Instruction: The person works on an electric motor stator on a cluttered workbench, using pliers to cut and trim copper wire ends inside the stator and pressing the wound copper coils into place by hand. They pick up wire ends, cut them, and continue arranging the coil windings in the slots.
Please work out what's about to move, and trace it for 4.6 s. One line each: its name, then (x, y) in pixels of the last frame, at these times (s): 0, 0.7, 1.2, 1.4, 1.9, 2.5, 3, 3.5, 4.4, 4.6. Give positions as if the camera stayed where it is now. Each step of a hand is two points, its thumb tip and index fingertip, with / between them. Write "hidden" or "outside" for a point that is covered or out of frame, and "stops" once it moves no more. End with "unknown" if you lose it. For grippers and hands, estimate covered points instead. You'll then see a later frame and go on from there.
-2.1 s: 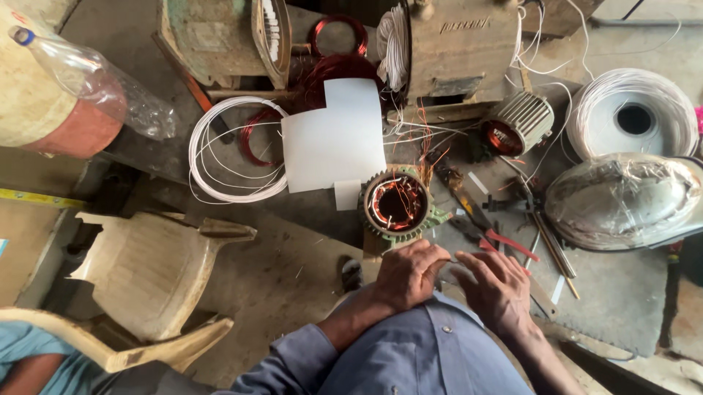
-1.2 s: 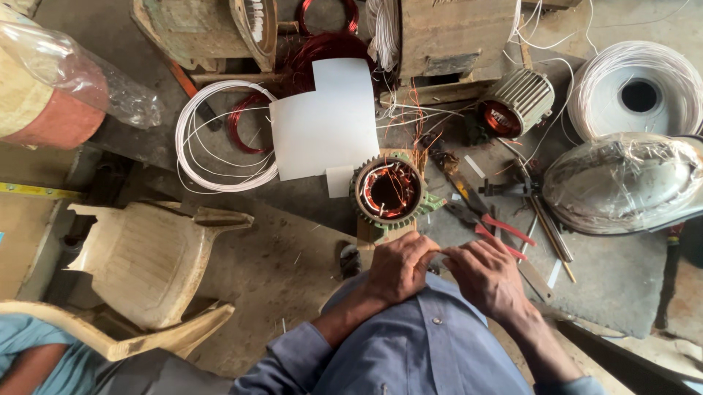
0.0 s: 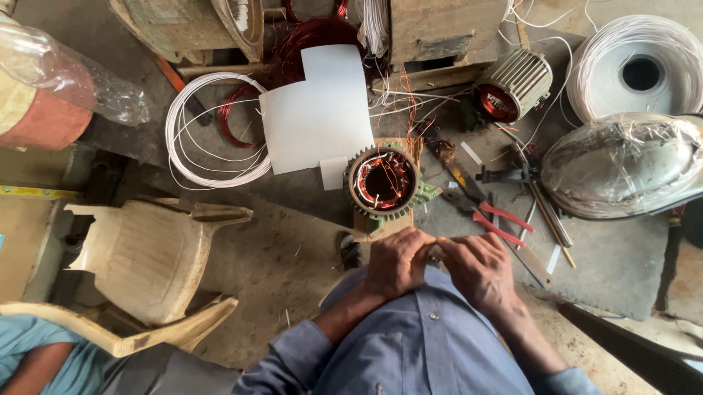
small copper wire scrap: (437, 241) (442, 243) (443, 248) (445, 249) (456, 255) (472, 274) (481, 284) (484, 285) (480, 278) (476, 273)
left hand: (431, 245)/(432, 242) (434, 247)/(436, 239) (432, 248)/(433, 241) (434, 250)/(437, 244) (447, 252)/(447, 248) (466, 277)/(467, 269) (464, 283)/(479, 272) (485, 288)/(480, 285) (489, 298)/(490, 289) (484, 286)/(482, 285)
right hand: (444, 257)/(445, 245) (437, 255)/(447, 238) (451, 259)/(462, 236) (449, 265)/(453, 238) (462, 279)/(460, 262) (474, 281)/(475, 277) (501, 279)/(483, 290) (487, 286)/(484, 294) (489, 285)/(482, 281) (487, 280)/(476, 276)

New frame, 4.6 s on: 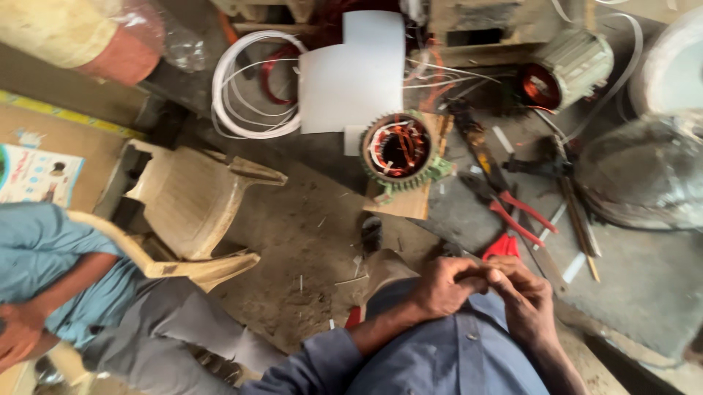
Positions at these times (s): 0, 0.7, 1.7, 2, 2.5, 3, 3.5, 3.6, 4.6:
long white insulation sleeve: (552, 222) (552, 222) (552, 222) (552, 222) (552, 222) (552, 222) (552, 222) (555, 217) (531, 213)
small copper wire scrap: (483, 267) (428, 225) (416, 229) (452, 237) (609, 274) (622, 271) stops
left hand: (489, 281)/(487, 280) (442, 248)/(435, 248) (424, 266)/(418, 259) (446, 260)/(439, 254) (337, 280)/(335, 284) (366, 322)/(365, 327) (379, 316)/(376, 321) (374, 313)/(372, 318) (490, 245)/(487, 249)
right hand: (493, 276)/(483, 270) (457, 241)/(462, 240) (431, 278)/(433, 263) (446, 273)/(451, 274) (590, 301)/(609, 302) (550, 306)/(557, 303) (536, 243)/(551, 254) (537, 241)/(552, 250) (507, 251)/(514, 247)

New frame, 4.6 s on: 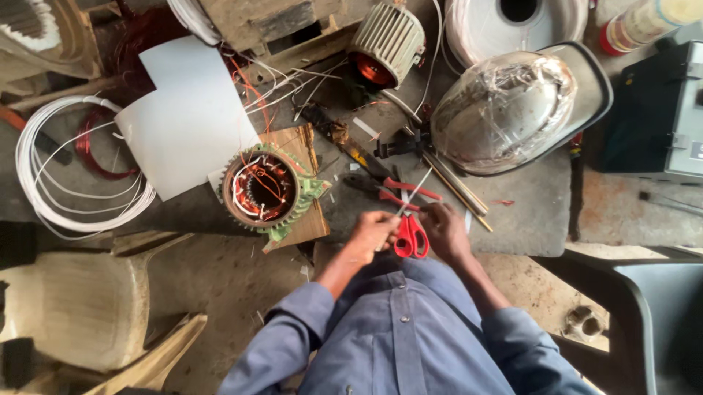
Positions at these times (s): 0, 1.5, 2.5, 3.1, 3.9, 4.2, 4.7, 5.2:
red-handled scissors: (410, 233) (421, 254) (388, 223) stops
long white insulation sleeve: (413, 193) (404, 192) (399, 185) stops
short white sleeve piece: hidden hidden hidden (306, 261) (332, 271) (360, 262) (365, 267) (365, 237)
left hand: (403, 216)/(403, 220) (385, 212)/(384, 217) (325, 244)/(323, 242) (304, 250)/(305, 248) (290, 232)/(291, 223) (316, 202)/(318, 200) (300, 198)/(301, 197) (276, 222)/(274, 207)
right hand: (418, 216)/(423, 209) (425, 268)/(414, 246) (334, 254)/(337, 249) (305, 272)/(309, 264) (332, 278)/(337, 272) (359, 270)/(365, 266) (363, 273)/(367, 269) (355, 245)/(358, 242)

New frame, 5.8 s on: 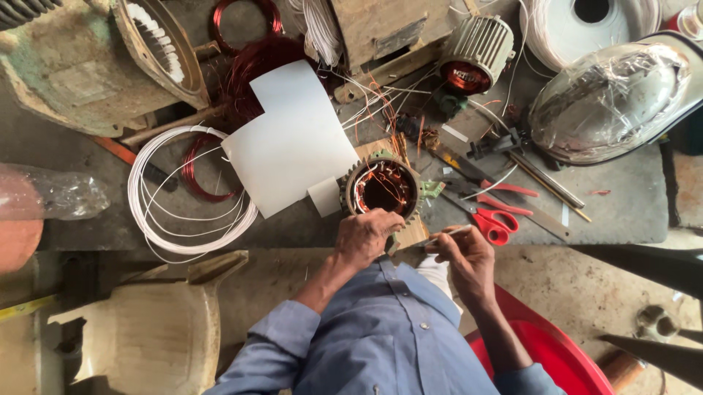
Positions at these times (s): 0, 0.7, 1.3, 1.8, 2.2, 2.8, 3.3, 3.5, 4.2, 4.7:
short white sleeve piece: (453, 232) (446, 225) (447, 228) (447, 229) (440, 231) (439, 230) (396, 227) (397, 225) (400, 224) hidden
left hand: (400, 226)/(402, 223) (414, 228)/(416, 222) (414, 229)/(414, 223) (412, 229)/(411, 225) (412, 229)/(411, 223) (413, 230)/(412, 224) (364, 224)/(373, 219) (342, 229)/(346, 223) (401, 228)/(403, 216) (404, 219)/(403, 218)
right hand: (444, 236)/(444, 233) (434, 229)/(435, 220) (433, 230)/(435, 221) (433, 231)/(435, 222) (427, 234)/(429, 223) (428, 232)/(430, 221) (403, 232)/(404, 225) (394, 232)/(396, 223) (414, 227)/(411, 219) (483, 207)/(477, 208)

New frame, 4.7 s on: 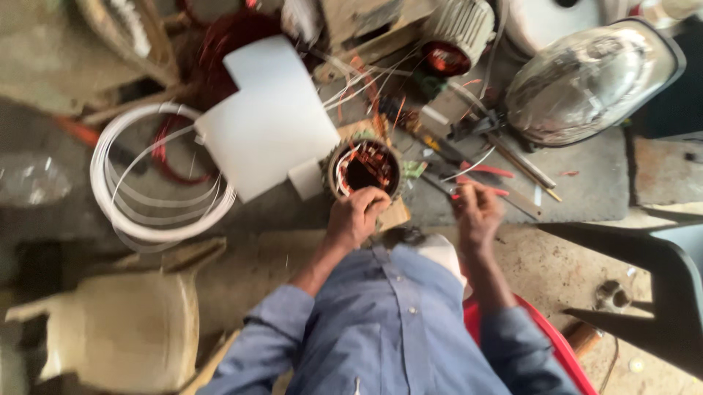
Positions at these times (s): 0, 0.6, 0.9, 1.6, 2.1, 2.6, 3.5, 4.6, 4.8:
red-handled scissors: (459, 200) (454, 205) (450, 204) (405, 252) (446, 214) (451, 170) (472, 187) (466, 222) (433, 240)
left hand: (385, 201)/(384, 200) (379, 205)/(379, 200) (374, 204)/(375, 199) (389, 205)/(390, 199) (393, 203)/(396, 199) (394, 200)/(398, 192) (399, 204)/(403, 197) (394, 201)/(396, 196) (394, 200)/(395, 197)
right hand: (461, 190)/(455, 191) (441, 201)/(444, 186) (440, 215)/(437, 204) (390, 207)/(395, 209) (401, 210)/(417, 207) (406, 203)/(414, 191) (416, 216)/(427, 204) (426, 214)/(438, 205) (412, 205)/(416, 200)

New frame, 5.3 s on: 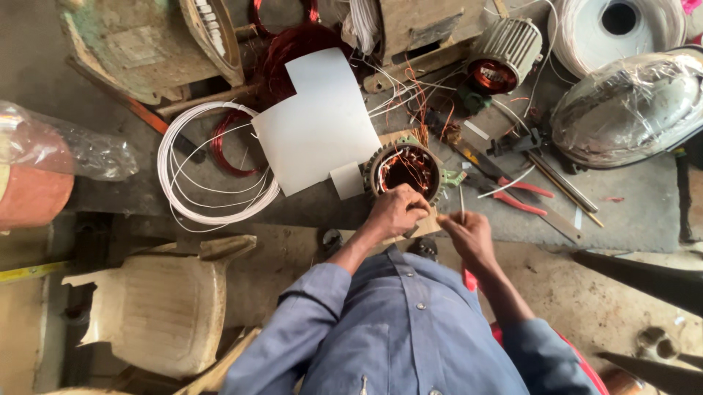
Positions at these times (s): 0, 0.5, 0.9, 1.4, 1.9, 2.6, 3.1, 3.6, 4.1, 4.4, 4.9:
red-handled scissors: (468, 263) (455, 256) (482, 221) (499, 176) (504, 160) (438, 274) (443, 255) (517, 182) (452, 256) (459, 254) (447, 265)
right hand: (442, 216)/(447, 225) (427, 212)/(427, 224) (430, 220)/(444, 219) (430, 222)/(443, 206) (447, 223)/(459, 212) (429, 217)/(427, 233) (426, 216)/(432, 228) (448, 221)/(463, 211) (430, 214)/(432, 214) (441, 207)/(445, 214) (439, 222)/(431, 225)

